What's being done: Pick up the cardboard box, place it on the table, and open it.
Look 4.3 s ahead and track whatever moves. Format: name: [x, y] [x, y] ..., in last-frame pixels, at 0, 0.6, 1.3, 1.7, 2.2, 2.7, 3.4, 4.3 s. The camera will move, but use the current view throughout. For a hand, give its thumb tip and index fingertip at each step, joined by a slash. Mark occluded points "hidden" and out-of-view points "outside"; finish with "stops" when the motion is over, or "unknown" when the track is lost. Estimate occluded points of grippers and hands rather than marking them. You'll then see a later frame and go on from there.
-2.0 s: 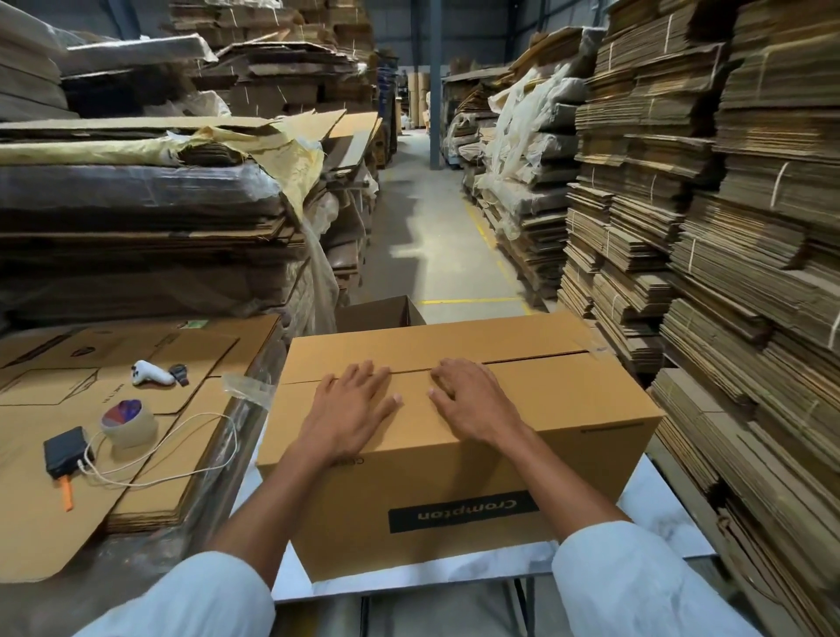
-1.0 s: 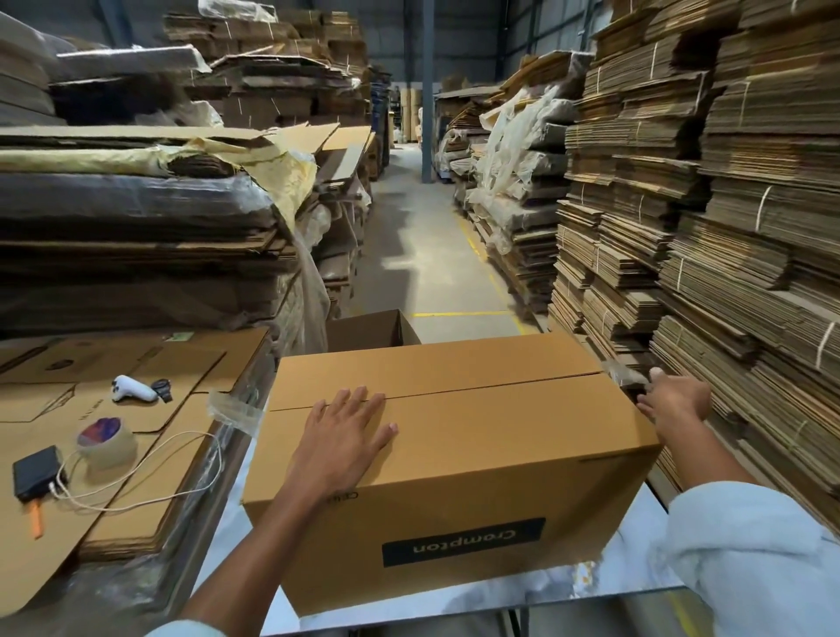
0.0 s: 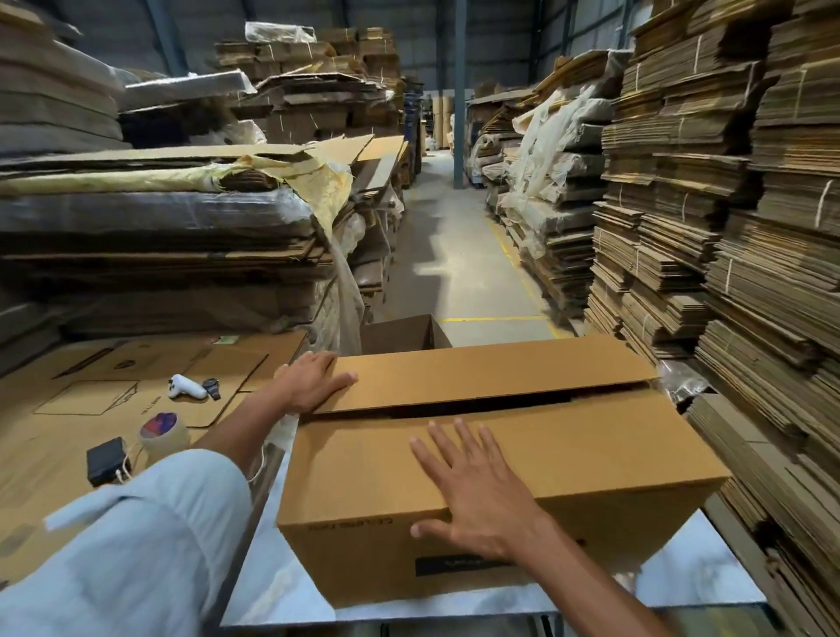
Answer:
brown Crompton cardboard box: [492, 466] [458, 435] [472, 431] [519, 437] [476, 406] [486, 432] [481, 424] [474, 426]
left hand: [353, 373]/[331, 355] [414, 451]/[363, 448] [371, 422]/[367, 475] [463, 482]/[457, 482] [423, 415]/[417, 381] [403, 351]/[391, 360] [323, 334]/[323, 340] [288, 355]/[302, 343]
right hand: [409, 522]/[412, 434] [545, 418]/[529, 393] [583, 385]/[567, 412] [443, 345]/[461, 344] [592, 368]/[555, 354] [465, 397]/[462, 387] [487, 383]/[473, 384] [577, 377]/[586, 373]

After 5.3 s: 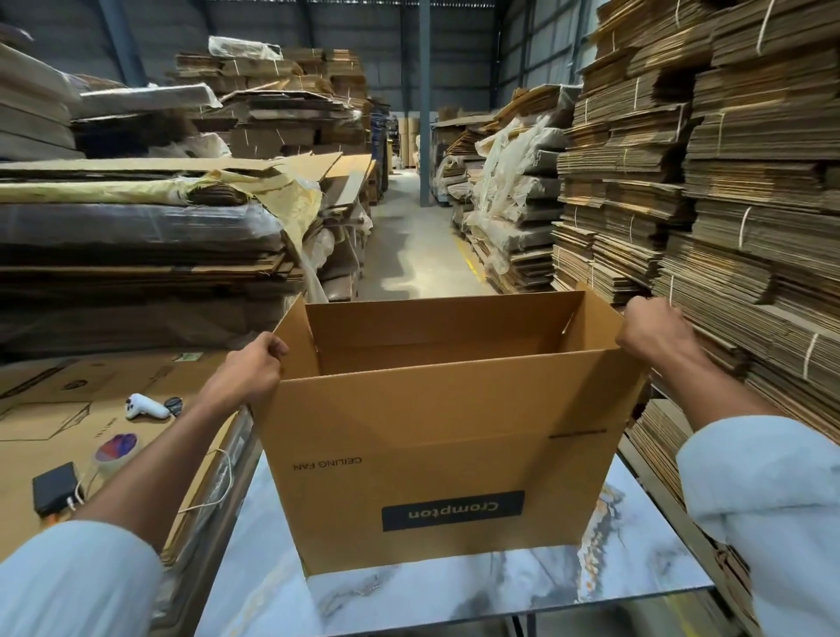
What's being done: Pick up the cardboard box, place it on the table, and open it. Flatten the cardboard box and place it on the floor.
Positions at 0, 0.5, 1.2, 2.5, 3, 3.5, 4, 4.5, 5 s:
brown Crompton cardboard box: [446, 427] [447, 426] [431, 418] [433, 408] [408, 439] [405, 461] [392, 464] [295, 425] outside
left hand: [269, 357]/[285, 349] [277, 352]/[284, 326] [278, 387]/[304, 394] [437, 435]/[442, 430] [361, 480]/[351, 457] [339, 508]/[341, 506] [328, 523]/[331, 518] [217, 537]/[221, 530] unknown
right hand: [632, 336]/[635, 337] [614, 323]/[624, 308] [410, 436]/[460, 396] [437, 418]/[428, 433] [494, 491]/[474, 494] [477, 507]/[481, 495] [465, 502]/[472, 489] [385, 451]/[389, 436] outside

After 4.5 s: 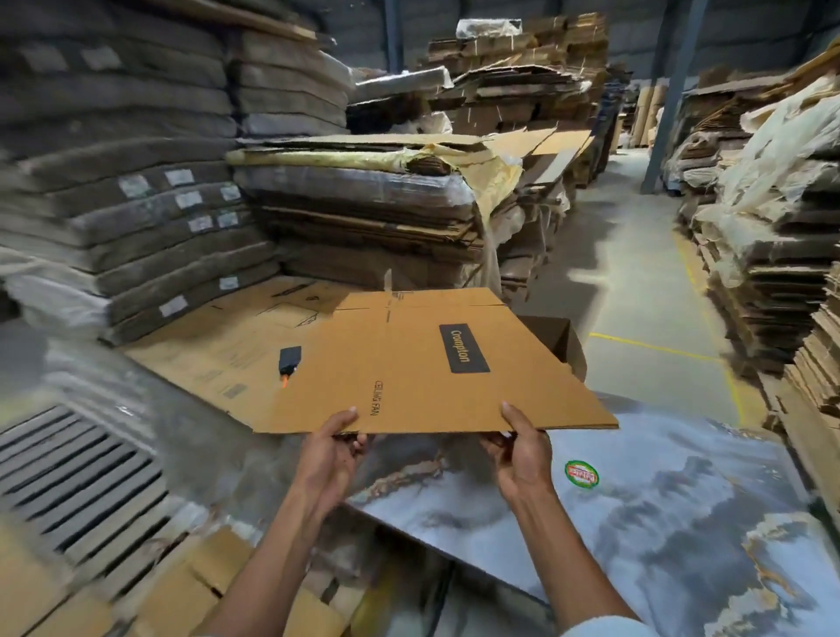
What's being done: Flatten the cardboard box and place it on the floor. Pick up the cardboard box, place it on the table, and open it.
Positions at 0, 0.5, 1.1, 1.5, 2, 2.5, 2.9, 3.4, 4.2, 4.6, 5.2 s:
brown Crompton cardboard box: [433, 365] [165, 458] outside outside outside outside outside outside stops
brown Crompton cardboard box: [223, 591] [223, 591] [223, 591] [223, 591] [223, 591] [223, 591] [223, 591] [223, 591] outside outside outside
left hand: [358, 415]/[361, 412] outside unknown
right hand: [497, 407]/[505, 397] [259, 487]/[261, 474] outside outside outside outside outside outside [314, 627]/[323, 629] [287, 624]/[299, 629] [185, 551]/[190, 567]

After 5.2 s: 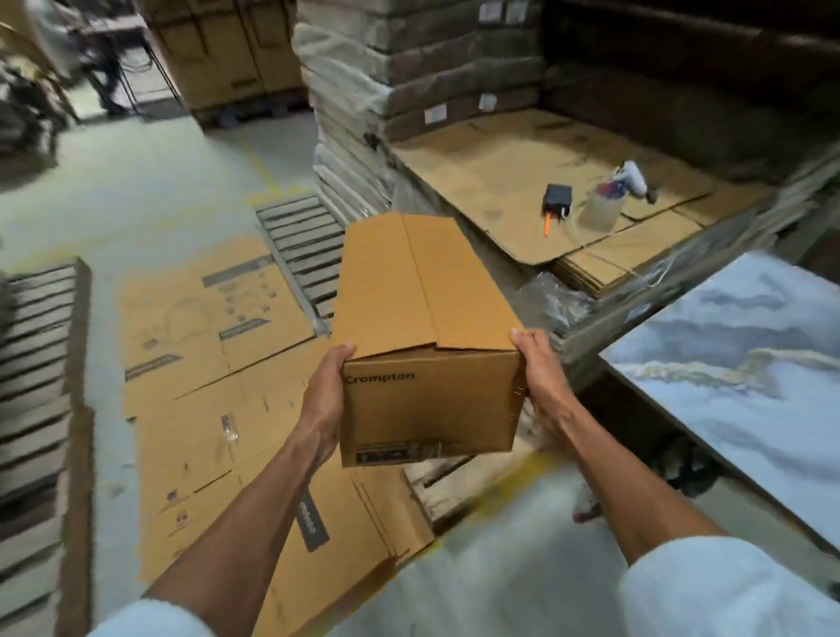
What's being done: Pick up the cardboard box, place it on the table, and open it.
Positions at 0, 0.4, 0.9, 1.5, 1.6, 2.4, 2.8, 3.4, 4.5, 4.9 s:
brown Crompton cardboard box: [423, 335] [600, 163] outside outside outside outside outside outside outside outside
left hand: [349, 343]/[369, 371] [566, 95]/[588, 159] outside outside outside outside outside outside outside outside
right hand: [514, 327]/[512, 344] outside outside outside outside outside outside outside outside outside

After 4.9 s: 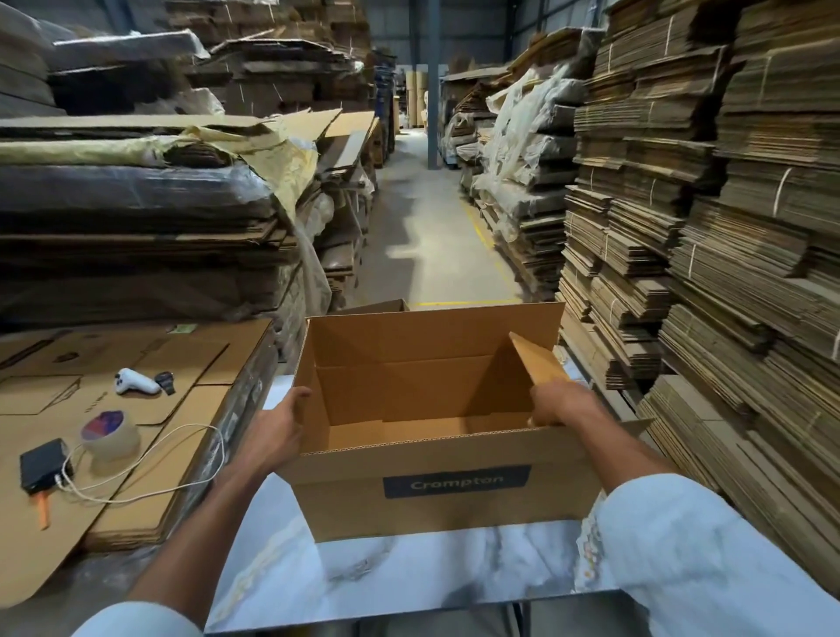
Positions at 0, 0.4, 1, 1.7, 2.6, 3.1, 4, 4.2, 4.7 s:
brown Crompton cardboard box: [453, 423] [453, 424] [451, 426] [442, 418] [426, 437] [428, 423] [451, 463] stops
left hand: [296, 416]/[307, 386] [296, 413]/[309, 385] [270, 394]/[283, 408] [291, 458]/[304, 458] [235, 453]/[262, 463] [207, 384]/[251, 398] [318, 415]/[304, 389] [322, 414]/[308, 406] [225, 418]/[241, 418]
right hand: [541, 416]/[543, 414] [631, 378]/[617, 375] [630, 371]/[625, 364] [602, 445]/[591, 433] [609, 431]/[587, 439] [597, 375]/[600, 369] [507, 386]/[494, 377] [479, 397]/[463, 393] [476, 390]/[463, 378]

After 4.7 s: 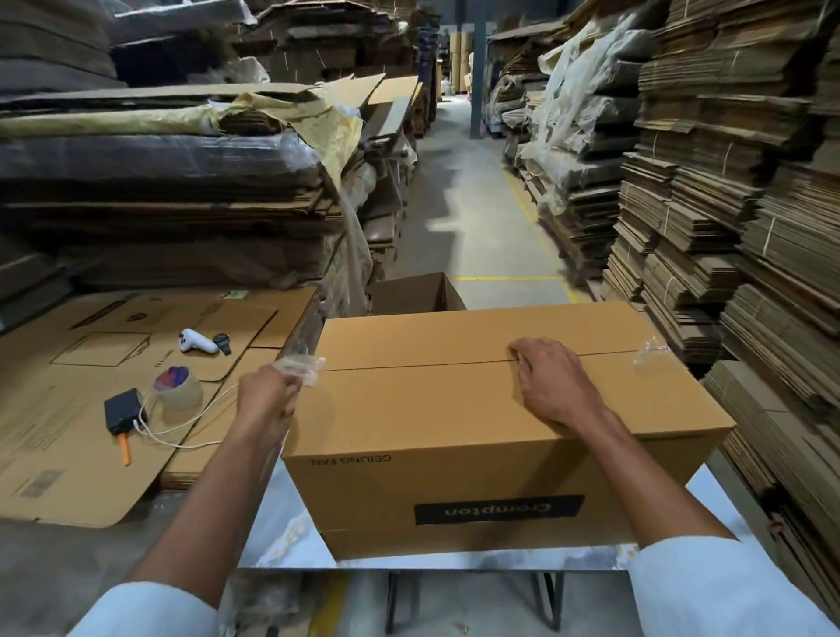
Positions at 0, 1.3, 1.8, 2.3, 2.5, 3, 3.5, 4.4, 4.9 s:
brown Crompton cardboard box: [499, 431] [478, 434] [479, 436] [480, 436] [479, 434] [489, 429] [496, 427] [469, 384] [472, 378]
left hand: [283, 375]/[298, 376] [438, 385]/[435, 360] [438, 390]/[435, 362] [441, 389]/[437, 363] [440, 390]/[438, 362] [440, 390]/[437, 365] [375, 340]/[358, 315] [443, 401]/[391, 381] [342, 366]/[362, 415]
right hand: [528, 361]/[514, 349] [616, 352]/[657, 342] [645, 353]/[650, 359] [736, 361]/[728, 362] [717, 376]/[744, 390] [623, 304]/[609, 304] [438, 468]/[446, 385] [476, 424]/[485, 354] [642, 332]/[615, 331]

